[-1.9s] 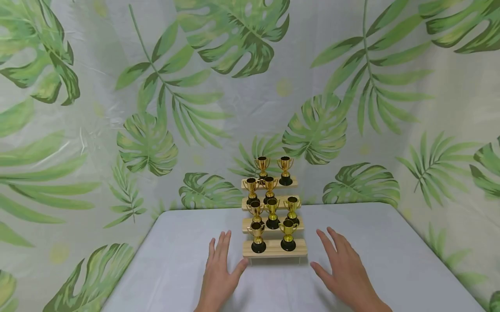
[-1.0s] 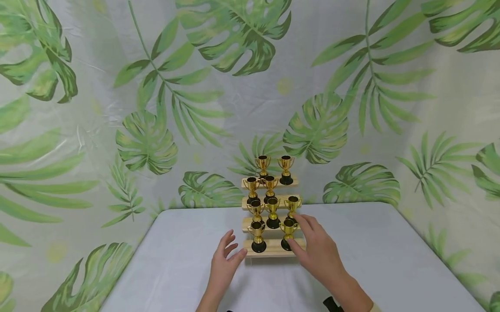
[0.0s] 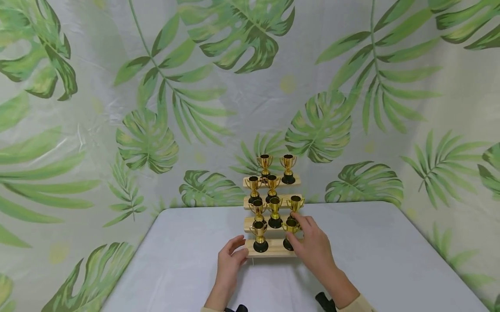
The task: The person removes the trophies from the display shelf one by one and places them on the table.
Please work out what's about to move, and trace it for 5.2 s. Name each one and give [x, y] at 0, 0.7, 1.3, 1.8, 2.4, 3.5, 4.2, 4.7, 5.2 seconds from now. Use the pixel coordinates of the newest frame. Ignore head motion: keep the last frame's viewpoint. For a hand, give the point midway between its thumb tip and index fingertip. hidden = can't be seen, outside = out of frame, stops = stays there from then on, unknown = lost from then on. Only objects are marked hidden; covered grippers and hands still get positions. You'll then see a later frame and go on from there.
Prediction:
small gold trophy with black base: [291, 234] [291, 234] [297, 231] [305, 227] [317, 220] [323, 219] [321, 225] [320, 229] [321, 229]
right hand: [291, 221] [291, 224] [298, 219] [305, 215] [318, 208] [325, 209] [323, 215] stops

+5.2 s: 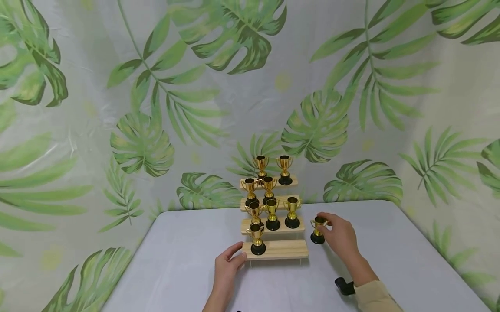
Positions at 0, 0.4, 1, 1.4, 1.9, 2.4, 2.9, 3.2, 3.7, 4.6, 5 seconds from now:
right hand: [320, 218] [320, 219] [319, 219] [321, 217] [324, 212] [326, 208] [326, 204] [322, 204] [310, 209] [273, 222] [266, 224]

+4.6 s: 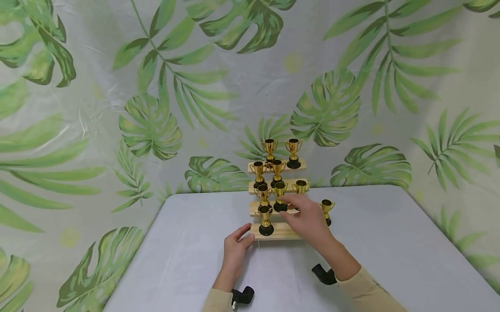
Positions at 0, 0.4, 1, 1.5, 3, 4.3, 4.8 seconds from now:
small gold trophy with black base: [266, 220] [266, 220] [265, 219] [265, 220] [271, 220] [295, 221] [307, 220]
right hand: [282, 206] [275, 208] [269, 209] [265, 208] [271, 209] [295, 209] [309, 207]

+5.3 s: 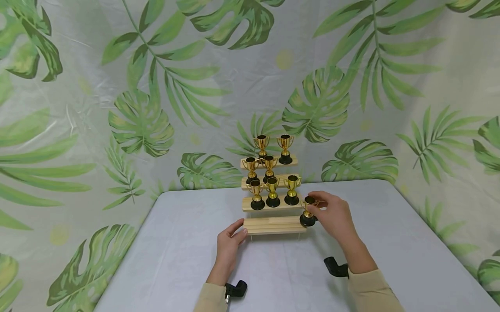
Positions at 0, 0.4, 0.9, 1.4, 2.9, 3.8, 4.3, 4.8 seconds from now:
small gold trophy with black base: [309, 211] [315, 211] [320, 213] [321, 216] [319, 220] stops
right hand: [309, 199] [316, 199] [322, 200] [322, 203] [321, 209] [322, 204] [322, 197] [316, 192]

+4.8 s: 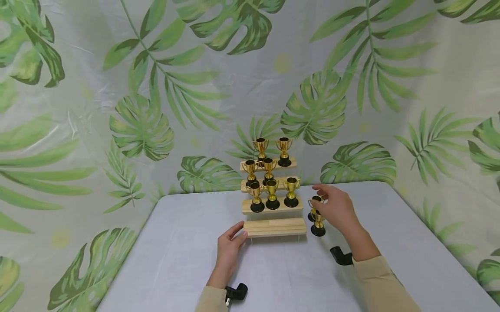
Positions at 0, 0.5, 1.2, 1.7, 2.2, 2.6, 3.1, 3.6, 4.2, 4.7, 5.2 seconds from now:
small gold trophy with black base: [291, 192] [291, 192] [291, 192] [291, 193] [291, 193] [291, 193] [291, 194] [292, 194] [294, 193] [301, 192] [308, 189]
right hand: [314, 193] [309, 190] [298, 182] [293, 181] [290, 179] [289, 181] [288, 183] [289, 184] [290, 183] [298, 182] [305, 179]

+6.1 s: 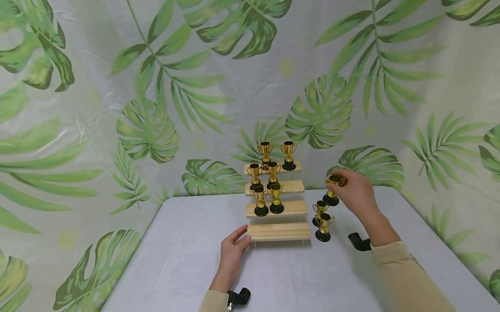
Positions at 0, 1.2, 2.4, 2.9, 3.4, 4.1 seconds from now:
small gold trophy with black base: [333, 191] [346, 204] [342, 210] stops
right hand: [330, 180] [343, 192] [339, 199] [339, 201] stops

